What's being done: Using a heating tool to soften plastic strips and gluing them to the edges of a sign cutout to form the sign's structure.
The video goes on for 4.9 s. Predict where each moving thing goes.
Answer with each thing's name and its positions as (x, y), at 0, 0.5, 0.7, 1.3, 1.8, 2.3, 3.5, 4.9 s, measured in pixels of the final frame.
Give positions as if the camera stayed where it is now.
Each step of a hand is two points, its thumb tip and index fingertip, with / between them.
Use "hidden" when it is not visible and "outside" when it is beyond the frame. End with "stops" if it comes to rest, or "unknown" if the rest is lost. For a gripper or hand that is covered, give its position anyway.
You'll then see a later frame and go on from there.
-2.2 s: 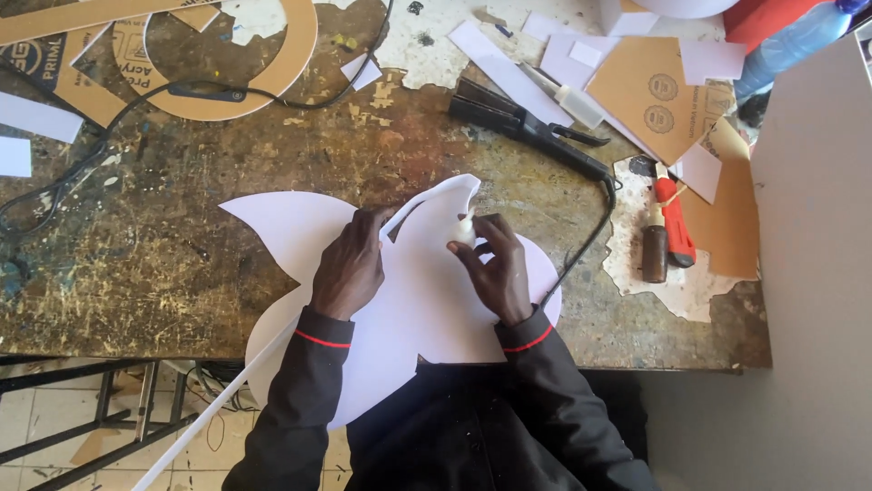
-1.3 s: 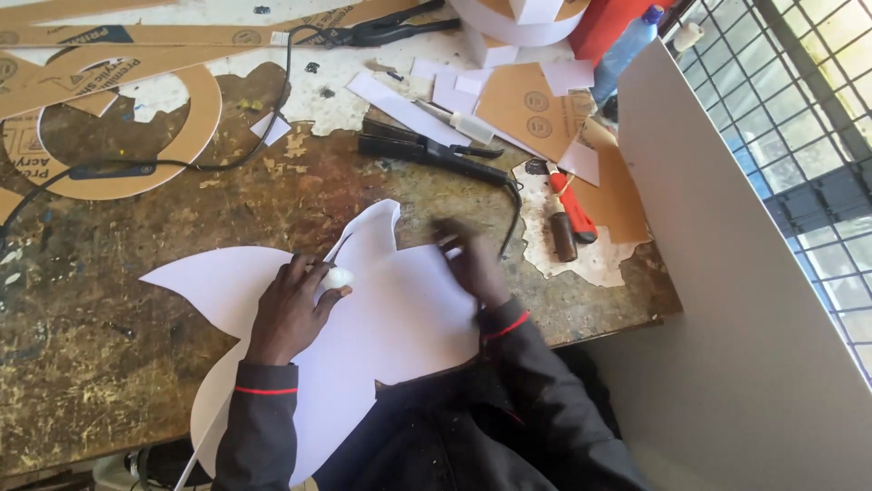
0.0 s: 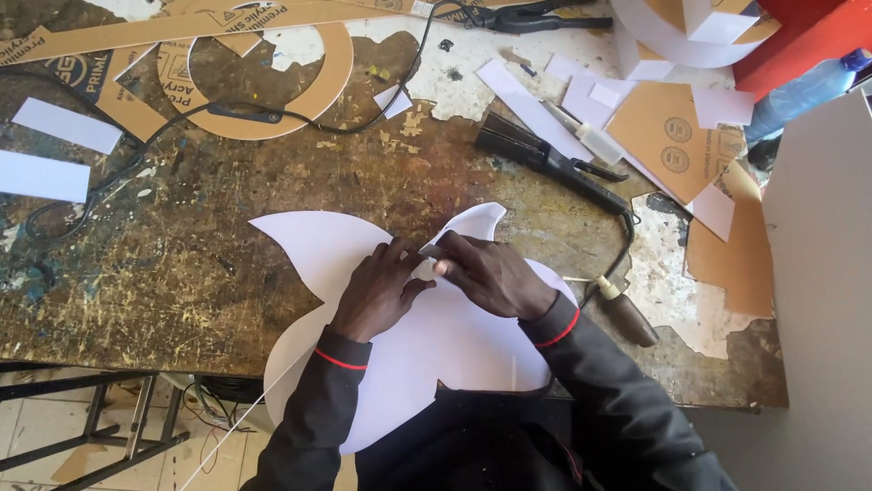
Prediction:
red utility knife: (433, 251) (522, 237) (524, 241) (435, 254) (432, 250) (455, 256) (518, 245) (437, 238)
long white plastic strip: (436, 239) (445, 227) (444, 229) (432, 243) (428, 245) (427, 246) (453, 223) (427, 247)
right hand: (441, 265)/(441, 259) (418, 268)/(443, 258) (420, 269)/(444, 264) (422, 265)/(444, 278) (418, 276)/(444, 254) (413, 274)/(438, 260) (414, 268)/(432, 257) (437, 235)/(455, 249)

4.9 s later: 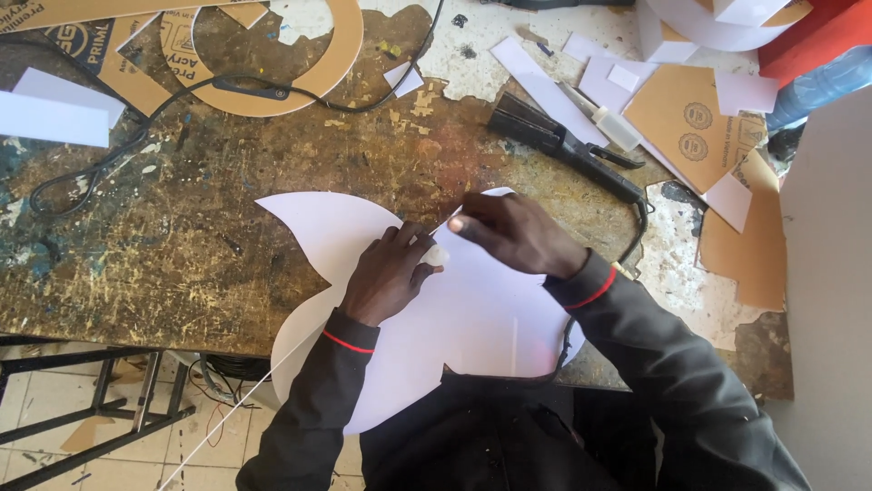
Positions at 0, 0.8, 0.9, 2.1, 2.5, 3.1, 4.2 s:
small white glue bottle: (433, 256) (435, 256) (435, 255) (435, 252) (435, 250) (437, 251) (543, 231)
red utility knife: (450, 221) (587, 218) (590, 218) (609, 234) stops
dark brown bottle with nozzle: hidden hidden hidden (695, 271) (770, 257) stops
left hand: (432, 265)/(433, 245) (431, 268)/(434, 249) (431, 267)/(434, 248) (437, 266)/(431, 248) (434, 266)/(436, 244) (410, 255)/(435, 227) (420, 231)/(431, 215)
right hand: (451, 219)/(468, 233) (575, 232)/(586, 193) (575, 225)/(590, 184) (688, 279)/(698, 271) (465, 277)/(470, 232) (438, 257)/(441, 238) (536, 231)/(552, 227)

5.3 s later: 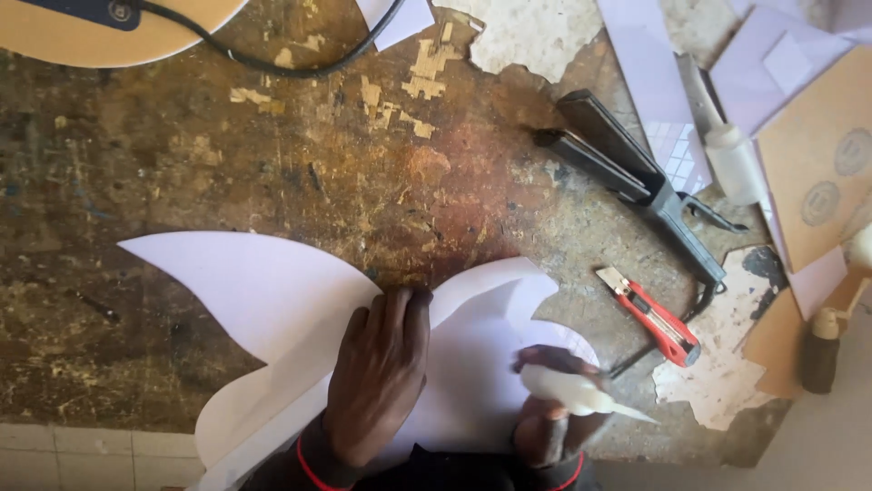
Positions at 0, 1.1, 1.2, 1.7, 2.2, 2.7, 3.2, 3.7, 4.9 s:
small white glue bottle: (565, 390) (487, 342) (479, 344) (478, 341) (492, 334) (469, 344) (471, 348) (551, 362) (442, 210)
small white plastic square: (396, 16) (396, 16) (396, 16) (396, 16) (396, 16) (396, 16) (396, 16) (396, 16) outside
left hand: (396, 332)/(421, 303) (413, 328)/(419, 314) (413, 327)/(419, 314) (411, 324)/(417, 312) (413, 326)/(419, 311) (412, 327)/(418, 309) (410, 327)/(416, 313) (409, 328)/(418, 313) (404, 323)/(413, 315)
right hand: (553, 404)/(575, 367) (483, 348)/(491, 359) (480, 351)/(485, 360) (476, 351)/(482, 358) (493, 346)/(497, 353) (466, 358)/(475, 364) (458, 360)/(476, 367) (534, 384)/(566, 374) (369, 24)/outside

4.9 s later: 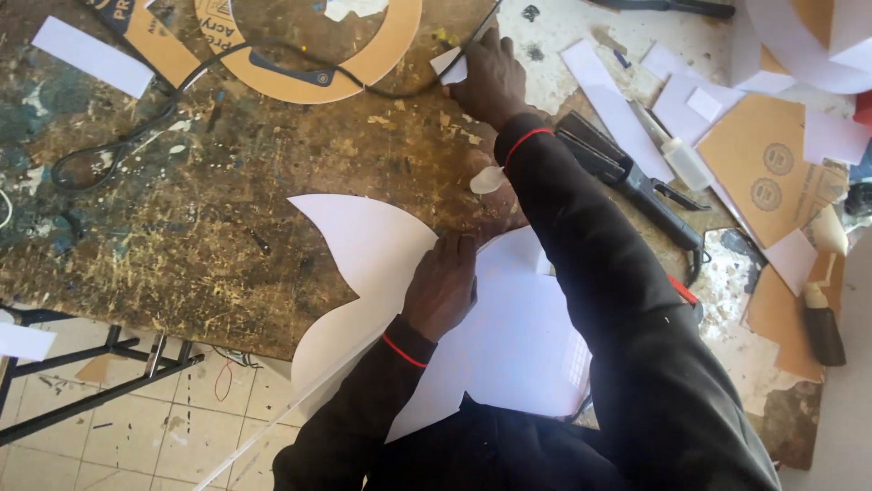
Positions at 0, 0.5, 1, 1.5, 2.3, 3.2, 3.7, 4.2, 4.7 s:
small white plastic square: (450, 65) (449, 69) (446, 70) (541, 59) (522, 224) (517, 213) stops
right hand: (446, 90)/(464, 51) (446, 80)/(470, 57) (454, 80)/(455, 47) (548, 89)/(539, 50) (553, 239)/(534, 235) (549, 222)/(536, 223) stops

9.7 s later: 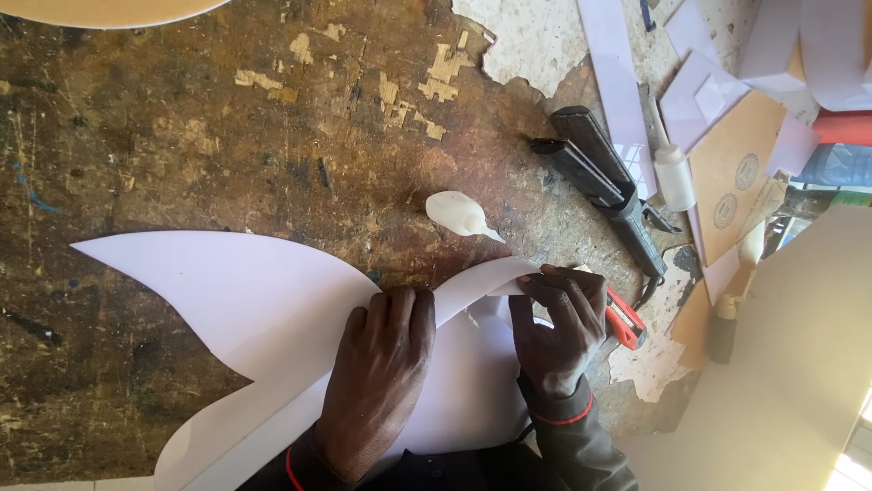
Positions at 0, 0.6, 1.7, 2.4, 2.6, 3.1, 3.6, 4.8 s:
small white plastic square: (500, 296) (501, 296) (518, 291) (517, 284) (513, 278) (504, 266) (503, 266) (534, 322)
long white plastic strip: (446, 296) (444, 297) (444, 302) (445, 310) (445, 309) (439, 300) (437, 300) (428, 286)
left hand: (401, 321)/(414, 327) (401, 321)/(418, 328) (398, 333)/(418, 308) (403, 325)/(417, 311) (403, 322)/(417, 307) (394, 317)/(412, 300) stops
right hand: (525, 276)/(523, 288) (525, 274)/(523, 288) (525, 283)/(529, 292) (521, 287)/(531, 296) (519, 289)/(533, 298) (511, 283)/(527, 290) (508, 283)/(526, 289) (548, 334)/(547, 345)

